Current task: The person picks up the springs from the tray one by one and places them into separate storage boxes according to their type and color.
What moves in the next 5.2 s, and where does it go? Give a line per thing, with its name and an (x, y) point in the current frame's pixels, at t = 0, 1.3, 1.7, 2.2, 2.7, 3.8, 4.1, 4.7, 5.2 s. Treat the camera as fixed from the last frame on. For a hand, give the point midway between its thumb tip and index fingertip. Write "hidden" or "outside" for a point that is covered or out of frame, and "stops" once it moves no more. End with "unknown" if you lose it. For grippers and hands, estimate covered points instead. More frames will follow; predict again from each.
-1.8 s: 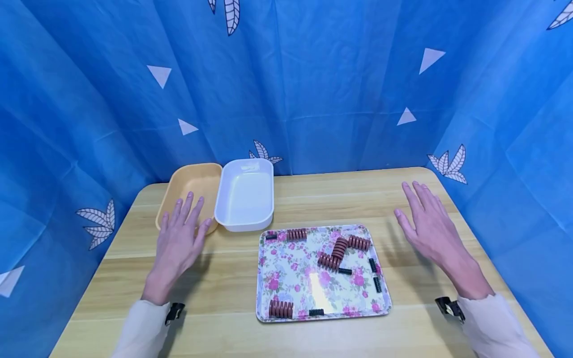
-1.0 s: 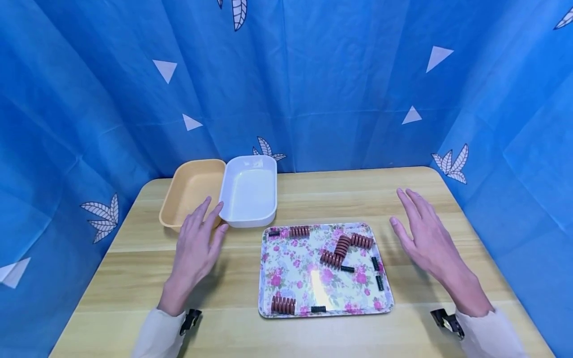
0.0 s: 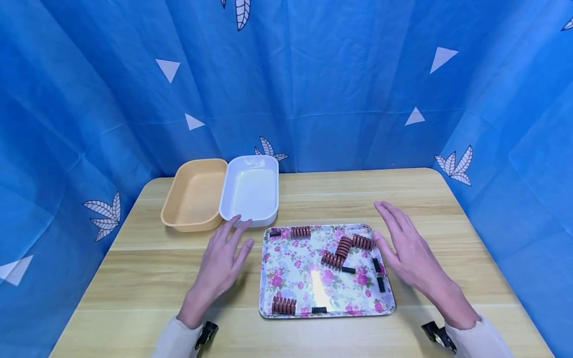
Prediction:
left hand: (247, 232) (259, 246) (262, 250) stops
right hand: (372, 219) (345, 233) (338, 237) (325, 246) (318, 250) (298, 263) (291, 271) (283, 286) (282, 298)

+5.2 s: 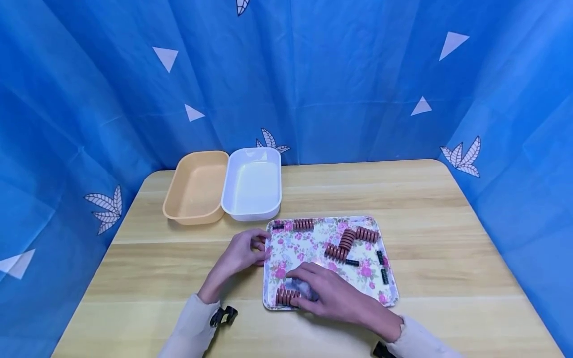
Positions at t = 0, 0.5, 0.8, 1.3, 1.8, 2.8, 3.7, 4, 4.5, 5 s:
large reddish-brown spring: (287, 297) (287, 297) (287, 297) (287, 295) (287, 296) (299, 275) (311, 263) (313, 258) (321, 245) (322, 235)
right hand: (284, 291) (283, 295) (282, 296) (280, 298) (280, 299) (291, 277) (302, 266) (305, 260) (315, 246) (317, 234)

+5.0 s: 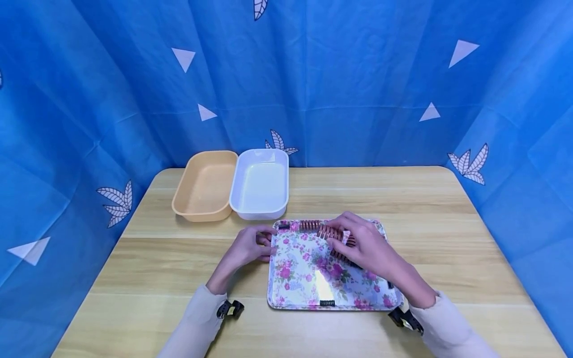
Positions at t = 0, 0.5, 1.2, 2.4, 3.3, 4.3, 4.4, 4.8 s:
large reddish-brown spring: (329, 234) (324, 219) (309, 207) (283, 196) (272, 197) (266, 201) (264, 202) (262, 206)
right hand: (324, 234) (316, 221) (303, 209) (276, 197) (265, 198) (259, 199) (257, 200) (253, 201)

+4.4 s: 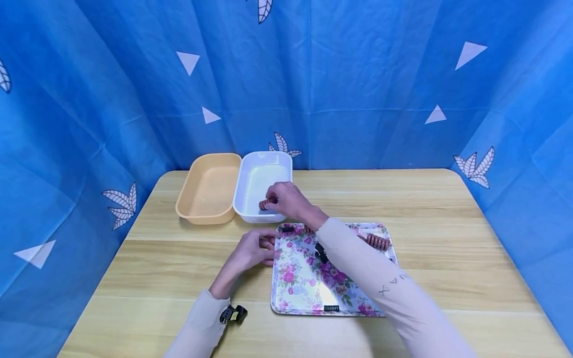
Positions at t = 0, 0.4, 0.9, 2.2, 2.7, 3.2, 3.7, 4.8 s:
large reddish-brown spring: (268, 205) (266, 209) hidden (279, 211) stops
right hand: (261, 203) (256, 203) (258, 200) (288, 207) (306, 216) (321, 230) (330, 242) (357, 266)

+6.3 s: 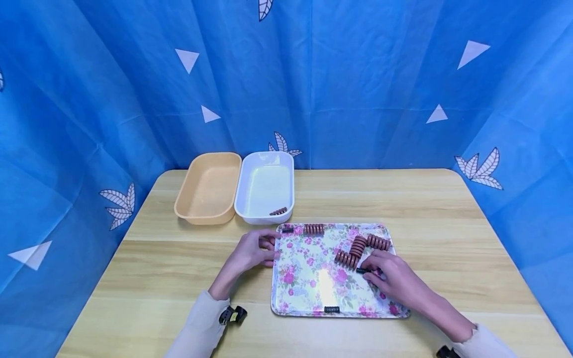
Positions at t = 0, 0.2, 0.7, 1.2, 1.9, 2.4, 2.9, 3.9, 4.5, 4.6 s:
small black spring: (363, 271) (363, 271) (365, 261) (359, 249) (359, 241) (339, 226) (315, 208) (276, 194) (261, 189) (260, 187)
right hand: (360, 275) (360, 275) (361, 264) (355, 251) (354, 244) (335, 228) (311, 211) (272, 197) (259, 190) (257, 188)

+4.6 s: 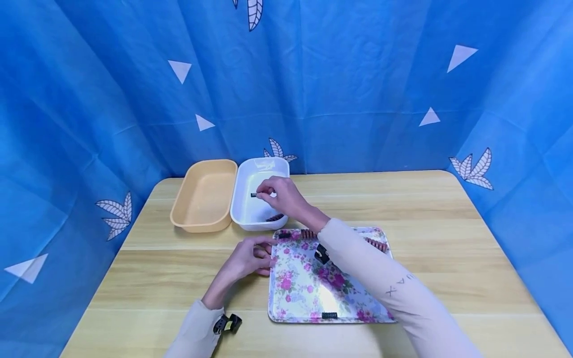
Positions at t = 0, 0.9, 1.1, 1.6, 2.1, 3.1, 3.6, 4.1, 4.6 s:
small black spring: (255, 195) (236, 194) (233, 195) (227, 199) (219, 216) (219, 216) hidden hidden hidden
right hand: (253, 195) (233, 192) (231, 194) (225, 198) (224, 200) (242, 203) (259, 203) (284, 206) (316, 216)

